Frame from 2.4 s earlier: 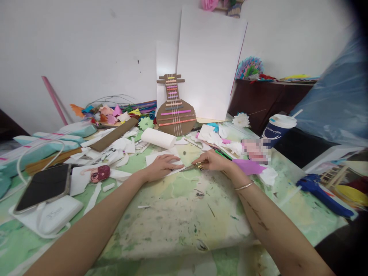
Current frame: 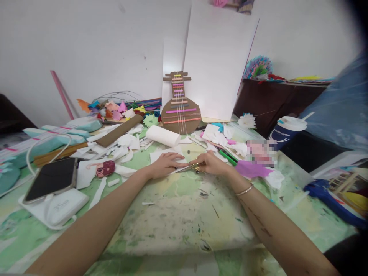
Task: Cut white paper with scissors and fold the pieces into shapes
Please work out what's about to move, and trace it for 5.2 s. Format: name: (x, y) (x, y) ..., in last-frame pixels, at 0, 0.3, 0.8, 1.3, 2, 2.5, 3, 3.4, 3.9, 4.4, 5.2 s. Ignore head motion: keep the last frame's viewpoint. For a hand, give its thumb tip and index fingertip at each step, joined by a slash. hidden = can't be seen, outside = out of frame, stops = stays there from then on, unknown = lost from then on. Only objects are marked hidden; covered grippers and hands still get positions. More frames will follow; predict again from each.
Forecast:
gold-handled scissors: (192, 166) (192, 167) (191, 167) (189, 168) (188, 169) (187, 170) (186, 170) (185, 170) (184, 170) (184, 171) (181, 172)
right hand: (198, 169)/(189, 166) (199, 170)/(193, 163) (197, 170)/(196, 169) (196, 172)/(193, 169) (195, 171)/(192, 169) (194, 172)/(191, 168) (193, 172)/(193, 169) (192, 172)/(192, 169) (191, 173)/(191, 170) (191, 173)/(189, 170) (186, 174)/(186, 171)

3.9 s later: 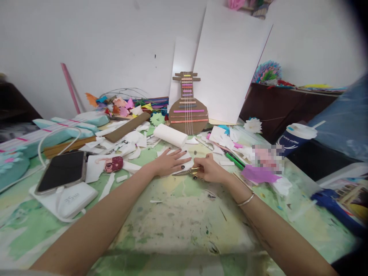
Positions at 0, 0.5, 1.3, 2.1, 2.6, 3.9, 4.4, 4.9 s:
gold-handled scissors: (191, 171) (191, 171) (188, 173) (188, 174) (182, 178) (193, 173) (201, 165) (205, 164)
right hand: (198, 174)/(198, 171) (198, 174)/(197, 171) (193, 175)/(194, 172) (193, 175)/(192, 172) (192, 179)/(191, 175) (199, 177)/(199, 172) (205, 171)/(207, 166) (210, 168)/(212, 164)

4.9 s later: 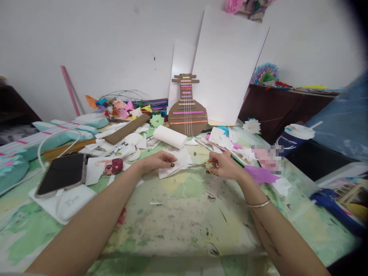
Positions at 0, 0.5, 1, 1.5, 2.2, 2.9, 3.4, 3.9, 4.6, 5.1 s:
gold-handled scissors: (205, 165) (198, 168) (196, 169) (195, 169) (196, 170) (183, 176) (182, 177) stops
left hand: (175, 167)/(179, 166) (177, 167)/(180, 166) (178, 167)/(180, 167) (177, 168)/(179, 168) (178, 166)/(179, 167) (177, 167)/(179, 167) (177, 168)/(177, 168) (166, 172)/(167, 172) stops
right hand: (210, 169)/(211, 165) (203, 172)/(203, 167) (201, 173)/(201, 169) (201, 173)/(202, 169) (202, 172)/(203, 169) (188, 180)/(188, 174) (185, 180)/(187, 176) (184, 180)/(185, 177) (184, 181)/(185, 179) (183, 181)/(188, 179)

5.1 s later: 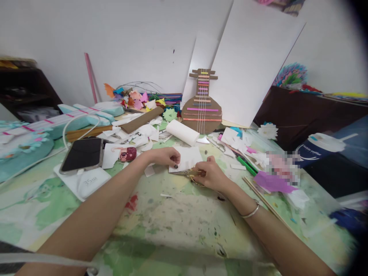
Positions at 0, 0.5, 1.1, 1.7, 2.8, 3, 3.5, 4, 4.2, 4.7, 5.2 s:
gold-handled scissors: (190, 174) (191, 175) (223, 152) (224, 156) stops
white paper sheet: (185, 159) (186, 159) (185, 160) (188, 160) (192, 168) stops
white paper strip: hidden (180, 170) (168, 151) hidden (156, 152) stops
left hand: (176, 167)/(175, 166) (178, 162)/(175, 161) (168, 145)/(172, 144) (179, 153)/(177, 149) (179, 177)/(178, 179) (178, 178)/(178, 179) (181, 173)/(177, 177) (181, 171)/(174, 174) stops
right hand: (193, 178)/(198, 177) (197, 179)/(199, 176) (228, 157)/(228, 153) (206, 160)/(207, 160) (200, 192)/(199, 182) (203, 186)/(202, 186) (207, 176)/(207, 176) (207, 176)/(205, 172) stops

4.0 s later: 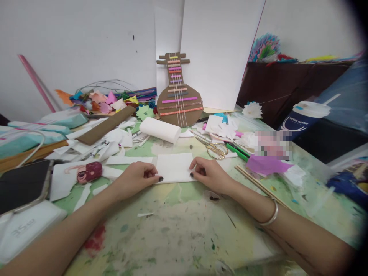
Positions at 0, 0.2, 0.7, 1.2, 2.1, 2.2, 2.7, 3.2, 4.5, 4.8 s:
gold-handled scissors: (212, 147) (212, 147) (212, 147) (212, 147) (212, 147) (212, 147) (212, 147) (212, 147) (221, 161) (222, 172)
left hand: (162, 178)/(155, 182) (162, 178)/(154, 182) (160, 181)/(153, 184) (161, 178)/(152, 183) (162, 186)/(183, 185) (161, 187)/(181, 187) (160, 186)/(164, 193) (152, 185)/(157, 195) (191, 180)/(187, 180) (191, 178)/(187, 179)
right hand: (195, 175)/(191, 171) (195, 176)/(191, 172) (195, 176)/(190, 173) (194, 176)/(191, 172) (190, 184)/(181, 183) (187, 189)/(179, 186) (198, 193)/(194, 196) (208, 191)/(208, 195) (230, 169)/(220, 160) (233, 175)/(218, 172)

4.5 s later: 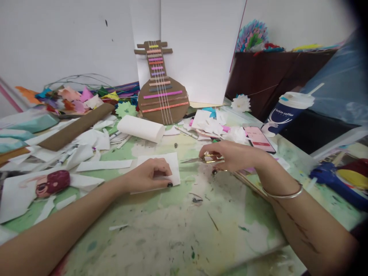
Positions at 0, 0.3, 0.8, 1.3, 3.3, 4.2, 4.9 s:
gold-handled scissors: (204, 159) (206, 172) (198, 178) (197, 181) (200, 181) hidden (198, 183)
left hand: (172, 184)/(169, 183) (171, 181)/(169, 182) (172, 179)/(169, 181) (176, 179)/(178, 175) (186, 185)/(200, 180) (180, 179)/(178, 180) (179, 178)/(178, 179)
right hand: (214, 168)/(203, 159) (217, 174)/(201, 172) (209, 180)/(193, 177) (207, 182)/(193, 182) (211, 182)/(204, 186) unknown

